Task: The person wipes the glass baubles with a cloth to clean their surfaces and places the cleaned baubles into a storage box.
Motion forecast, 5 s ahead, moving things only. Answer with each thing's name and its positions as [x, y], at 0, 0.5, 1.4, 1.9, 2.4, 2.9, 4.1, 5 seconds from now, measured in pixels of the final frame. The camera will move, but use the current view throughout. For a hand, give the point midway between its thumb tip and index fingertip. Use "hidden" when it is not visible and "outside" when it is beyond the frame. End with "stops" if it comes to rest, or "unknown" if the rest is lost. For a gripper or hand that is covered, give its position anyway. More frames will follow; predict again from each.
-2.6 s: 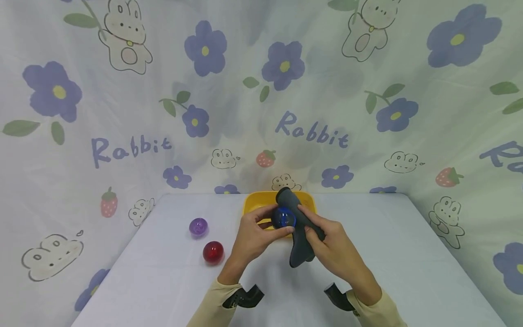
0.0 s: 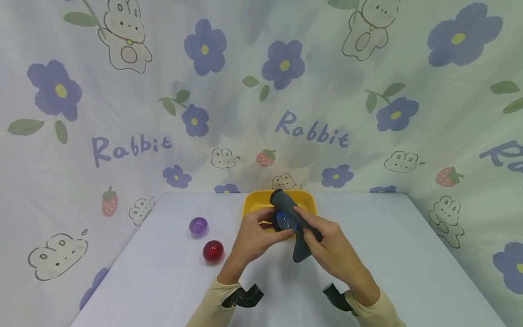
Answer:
dark grey cleaning cloth: [301, 225] [304, 231] [299, 236] [302, 229] [299, 222] [304, 230] [299, 232] [301, 223]

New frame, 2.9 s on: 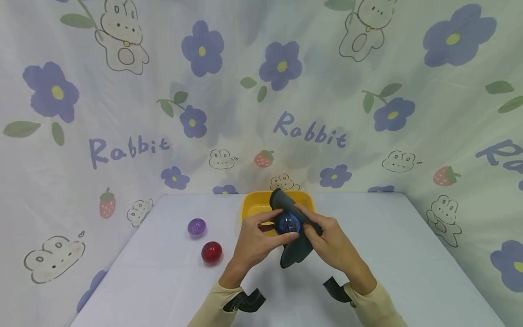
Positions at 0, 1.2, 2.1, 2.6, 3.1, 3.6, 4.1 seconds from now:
blue glass bauble: [288, 223] [278, 215] [284, 223] [286, 225] [287, 224] [283, 218] [279, 213]
dark grey cleaning cloth: [302, 231] [297, 233] [299, 224] [302, 228] [301, 236] [295, 239] [295, 237]
left hand: [282, 223] [272, 215] [281, 224] [282, 225] [281, 223] [276, 217] [272, 211]

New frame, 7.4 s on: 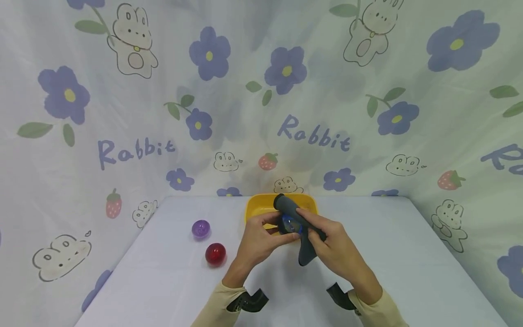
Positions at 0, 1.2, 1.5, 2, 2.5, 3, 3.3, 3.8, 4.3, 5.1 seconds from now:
blue glass bauble: [291, 223] [292, 225] [290, 221] [289, 220] [288, 221] [288, 220] [286, 217] [276, 213] [272, 205] [265, 206]
dark grey cleaning cloth: [305, 228] [306, 241] [304, 241] [305, 239] [306, 237] [308, 236] [308, 233] [313, 226] [323, 219] [327, 212]
left hand: [286, 225] [285, 225] [283, 221] [280, 221] [279, 221] [279, 220] [276, 218] [266, 214] [263, 207] [255, 208]
right hand: [294, 221] [297, 219] [296, 219] [298, 219] [299, 218] [302, 217] [305, 214] [313, 209] [327, 202] [338, 195]

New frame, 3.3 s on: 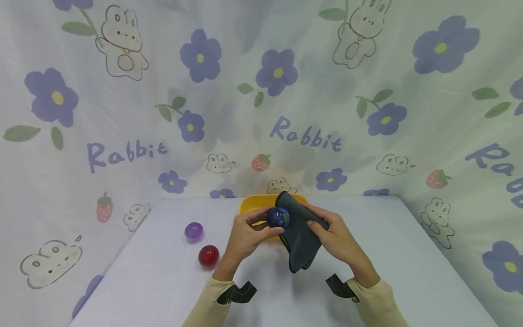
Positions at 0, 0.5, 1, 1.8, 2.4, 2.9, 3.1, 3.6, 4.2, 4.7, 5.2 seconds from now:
blue glass bauble: [278, 218] [268, 214] [264, 206] [258, 207] [256, 211] [260, 215] [260, 216] [260, 219] [259, 220] [258, 225] [258, 225]
dark grey cleaning cloth: [300, 233] [305, 226] [314, 219] [319, 212] [321, 208] stops
left hand: [268, 219] [258, 215] [255, 208] [248, 209] [247, 212] [252, 216] [253, 217] [255, 223] [248, 215] [220, 215] [203, 236]
right hand: [296, 214] [304, 209] [318, 202] [329, 195] [334, 192] stops

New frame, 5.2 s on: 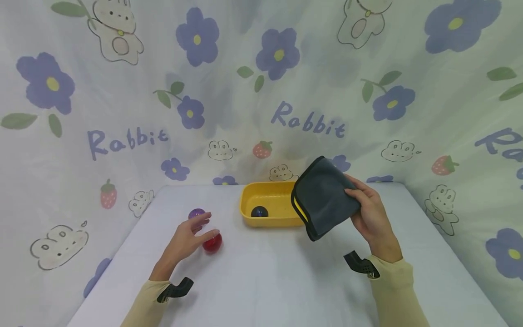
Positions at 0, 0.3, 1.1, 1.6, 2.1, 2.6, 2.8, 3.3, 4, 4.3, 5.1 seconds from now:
red glass bauble: [212, 242] [212, 242] [214, 239] [225, 232] [241, 219] [258, 209] [265, 206] [279, 204] [275, 203] stops
dark grey cleaning cloth: [324, 197] [323, 197] [324, 197] [321, 199] [317, 201] [313, 203] [311, 204] [304, 207] [293, 208] [291, 209] [289, 204]
left hand: [204, 224] [202, 233] [206, 242] [217, 232] [233, 219] [250, 209] [257, 206] [273, 206] [272, 207] [270, 203] [273, 208]
right hand: [335, 181] [336, 181] [336, 181] [332, 182] [328, 184] [322, 186] [319, 188] [305, 193] [285, 202] [285, 202] [279, 207]

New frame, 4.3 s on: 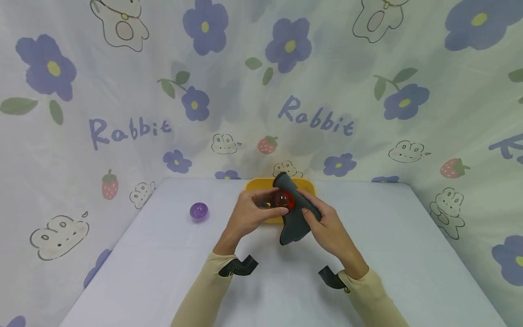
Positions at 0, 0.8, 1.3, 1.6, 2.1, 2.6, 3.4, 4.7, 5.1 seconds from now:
red glass bauble: [284, 201] [283, 203] [290, 210] [293, 212] [290, 206] [288, 203] [293, 212] [286, 201] [287, 203]
dark grey cleaning cloth: [297, 208] [296, 203] [299, 206] [303, 218] [301, 222] [303, 222] [301, 209] [302, 223] [306, 219]
left hand: [276, 201] [279, 207] [288, 215] [288, 214] [282, 206] [280, 202] [290, 218] [277, 201] [278, 202]

